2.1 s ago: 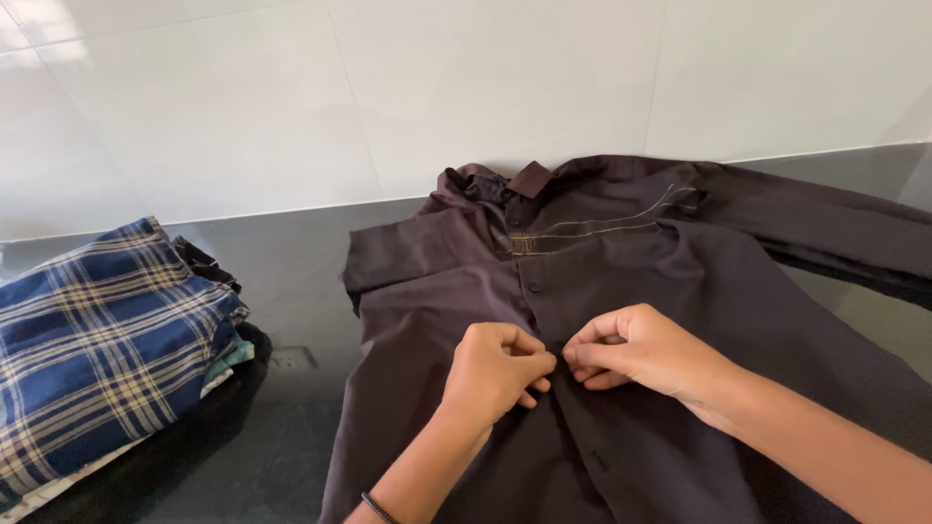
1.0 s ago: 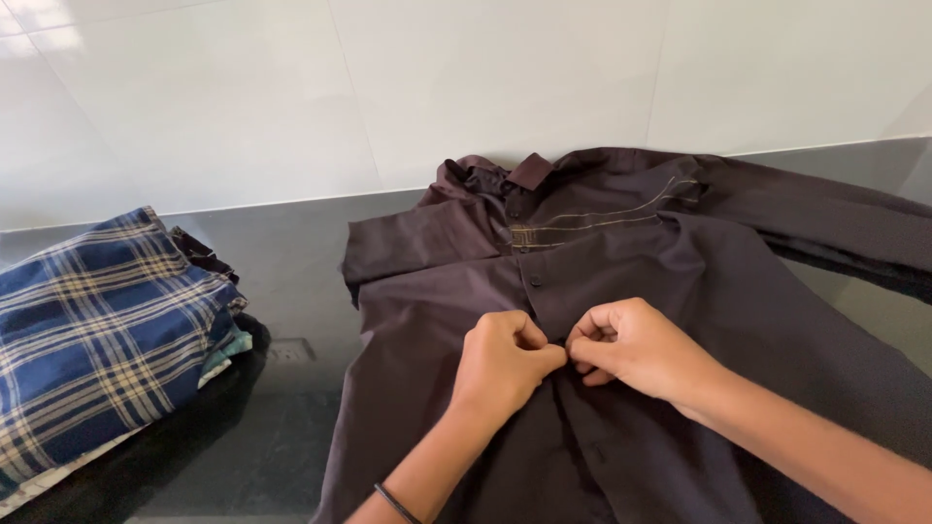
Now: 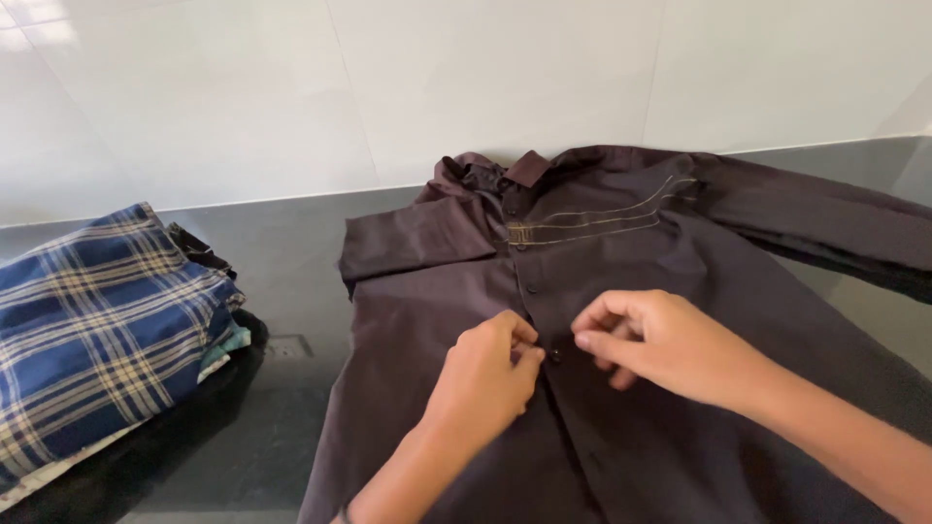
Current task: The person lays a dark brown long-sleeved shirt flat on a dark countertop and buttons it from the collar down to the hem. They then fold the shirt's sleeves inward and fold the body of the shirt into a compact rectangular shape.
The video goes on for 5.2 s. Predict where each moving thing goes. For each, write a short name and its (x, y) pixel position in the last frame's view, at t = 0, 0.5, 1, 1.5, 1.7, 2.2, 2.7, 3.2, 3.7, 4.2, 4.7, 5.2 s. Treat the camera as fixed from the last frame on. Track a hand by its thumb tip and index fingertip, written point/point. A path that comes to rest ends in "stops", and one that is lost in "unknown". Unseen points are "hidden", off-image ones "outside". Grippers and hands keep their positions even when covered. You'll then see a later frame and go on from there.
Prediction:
dark brown long-sleeved shirt: (596, 325) (607, 363) (601, 359) (601, 358) (604, 358) (607, 355) (607, 356) (608, 353) (610, 353) (611, 355) (610, 355) (609, 362)
left hand: (543, 354)/(535, 352) (577, 517)/(580, 501) (573, 443)/(567, 445) (568, 440)/(567, 450) (573, 438)/(576, 442) (573, 441)/(576, 440) (575, 442)/(577, 442) (582, 445)/(573, 448) (599, 441)/(565, 436) (572, 453)/(563, 462) (573, 454)/(561, 462) (568, 459)/(556, 446)
right hand: (579, 340)/(571, 340) (612, 505)/(636, 483) (591, 448)/(604, 443) (597, 430)/(615, 458) (603, 422)/(610, 459) (599, 424)/(599, 445) (600, 427)/(598, 441) (605, 423)/(597, 449) (603, 446)/(589, 446) (585, 439)/(587, 451) (590, 436)/(583, 443) (612, 453)/(599, 457)

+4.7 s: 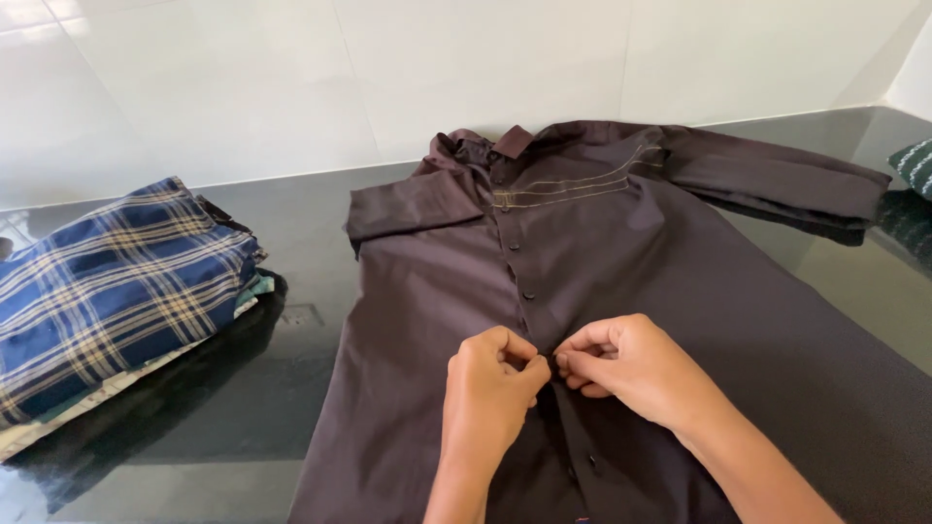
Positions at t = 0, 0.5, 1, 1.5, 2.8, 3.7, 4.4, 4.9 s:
left hand: (541, 363)/(532, 370) (536, 366)/(528, 359) (578, 480)/(574, 460) (586, 468)/(573, 462) (578, 451)/(561, 455) (571, 464)/(559, 458) (572, 476)/(559, 462) (570, 475)/(558, 458)
right hand: (556, 354)/(553, 364) (572, 363)/(564, 370) (604, 483)/(618, 473) (622, 458)/(625, 470) (610, 483)/(610, 465) (606, 467)/(604, 464) (608, 474)/(611, 469) (608, 471)/(613, 465)

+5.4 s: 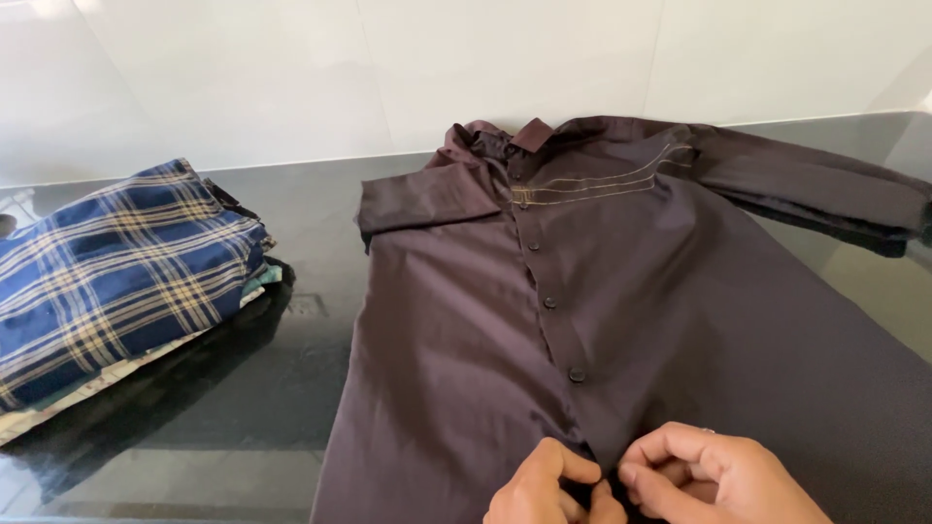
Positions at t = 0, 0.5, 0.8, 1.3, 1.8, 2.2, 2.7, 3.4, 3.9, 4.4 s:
left hand: (593, 478)/(579, 481) (586, 480)/(577, 475) (579, 475)/(571, 471) (601, 461)/(578, 457) (578, 467)/(569, 462) (578, 460)/(572, 464) (576, 460)/(567, 462) (520, 450)/(499, 430) (486, 432)/(472, 446) (499, 369)/(474, 309)
right hand: (632, 482)/(630, 475) (629, 485)/(631, 476) (625, 477)/(626, 470) (620, 466)/(611, 457) (620, 467)/(615, 460) (621, 470)/(615, 454) (642, 468)/(631, 453) (713, 458)/(711, 391) (736, 446)/(709, 412) (628, 342)/(613, 287)

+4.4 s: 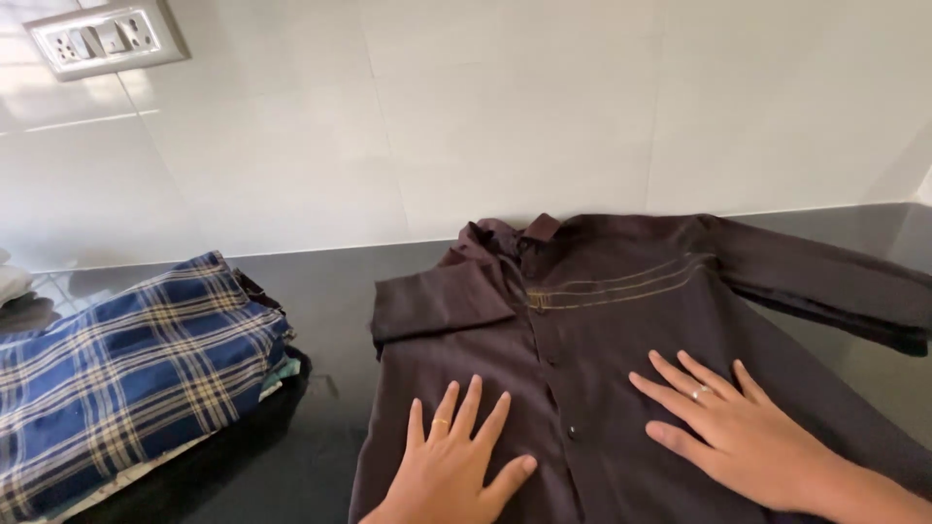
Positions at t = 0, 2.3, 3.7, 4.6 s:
dark brown long-sleeved shirt: (613, 405) (593, 323) (571, 330) (553, 345)
left hand: (527, 463)/(498, 398) (561, 259)/(574, 282) (577, 306)/(555, 277) (432, 314)/(461, 332)
right hand: (656, 434)/(636, 374) (839, 123)/(810, 119) (732, 344)/(717, 300) (543, 347)/(531, 316)

